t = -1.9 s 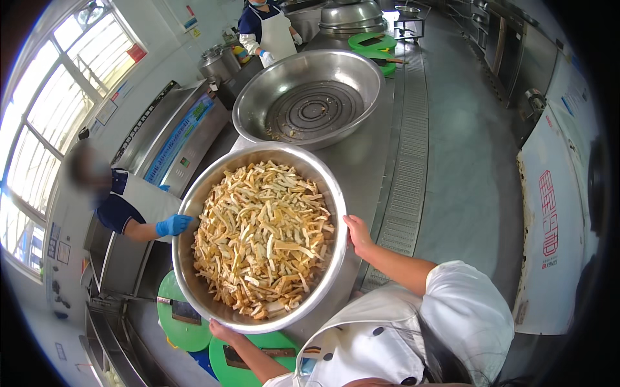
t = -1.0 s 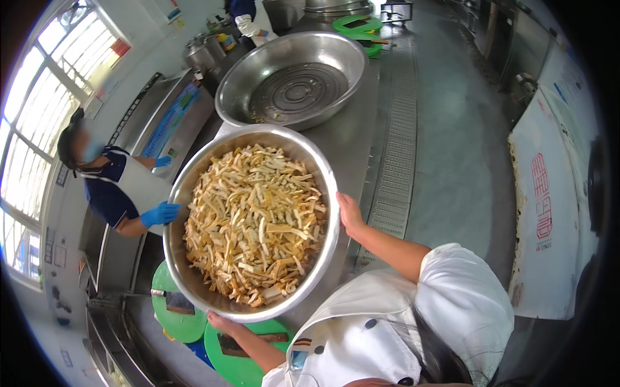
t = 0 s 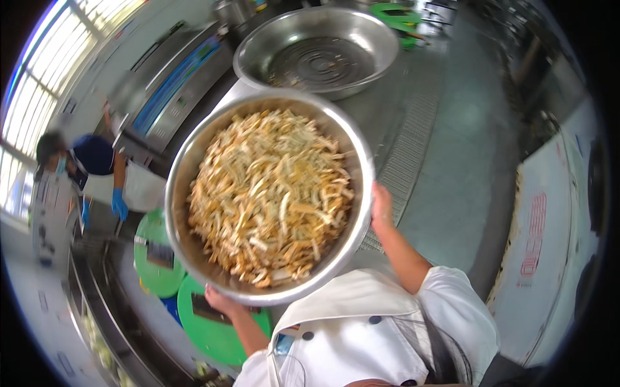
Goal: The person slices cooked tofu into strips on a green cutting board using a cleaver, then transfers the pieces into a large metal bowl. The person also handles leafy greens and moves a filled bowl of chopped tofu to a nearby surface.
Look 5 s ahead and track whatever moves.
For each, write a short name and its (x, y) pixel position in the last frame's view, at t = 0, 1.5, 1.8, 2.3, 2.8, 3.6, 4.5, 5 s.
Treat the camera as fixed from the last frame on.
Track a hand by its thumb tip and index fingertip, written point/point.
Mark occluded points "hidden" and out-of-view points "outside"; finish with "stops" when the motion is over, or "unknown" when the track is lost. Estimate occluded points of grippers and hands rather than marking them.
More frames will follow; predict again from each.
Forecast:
left hand: (208, 287)/(211, 281) (168, 173)/(170, 180) (166, 176)/(169, 185) (167, 205)/(165, 210) (187, 267)/(197, 264) (167, 238)/(173, 238) (163, 232)/(166, 236) (188, 242)/(180, 238)
right hand: (374, 182)/(366, 186) (368, 154)/(360, 156) (366, 155)/(359, 158) (375, 168)/(365, 173) (364, 208)/(362, 218) (370, 163)/(361, 167) (366, 139)/(357, 147) (338, 105)/(336, 113)

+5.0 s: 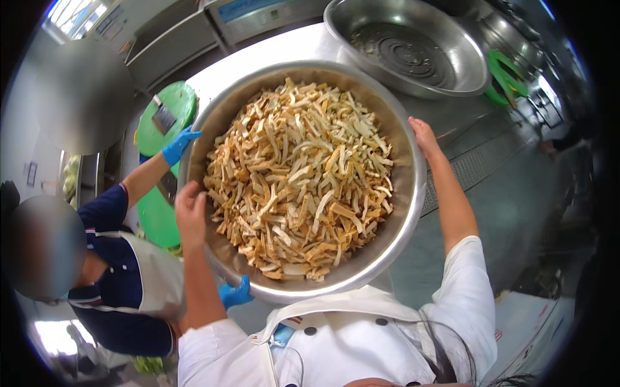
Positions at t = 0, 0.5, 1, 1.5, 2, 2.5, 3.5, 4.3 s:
large metal bowl of tofu strips: (302, 181) (302, 189) (314, 203) (309, 192) (307, 199) (316, 206) (281, 227) (300, 177)
left hand: (196, 201)/(188, 192) (328, 283)/(336, 274) (332, 279)/(339, 277) (332, 284)/(336, 278) (331, 274)/(342, 268) (345, 287)/(356, 280) (324, 351)/(318, 341) (378, 133)/(378, 132)
right hand: (407, 116)/(401, 122) (398, 117)/(390, 119) (397, 110)/(386, 112) (390, 120)/(384, 124) (386, 113)/(385, 121) (383, 119)/(378, 128) (390, 111)/(389, 129) (354, 119)/(357, 122)

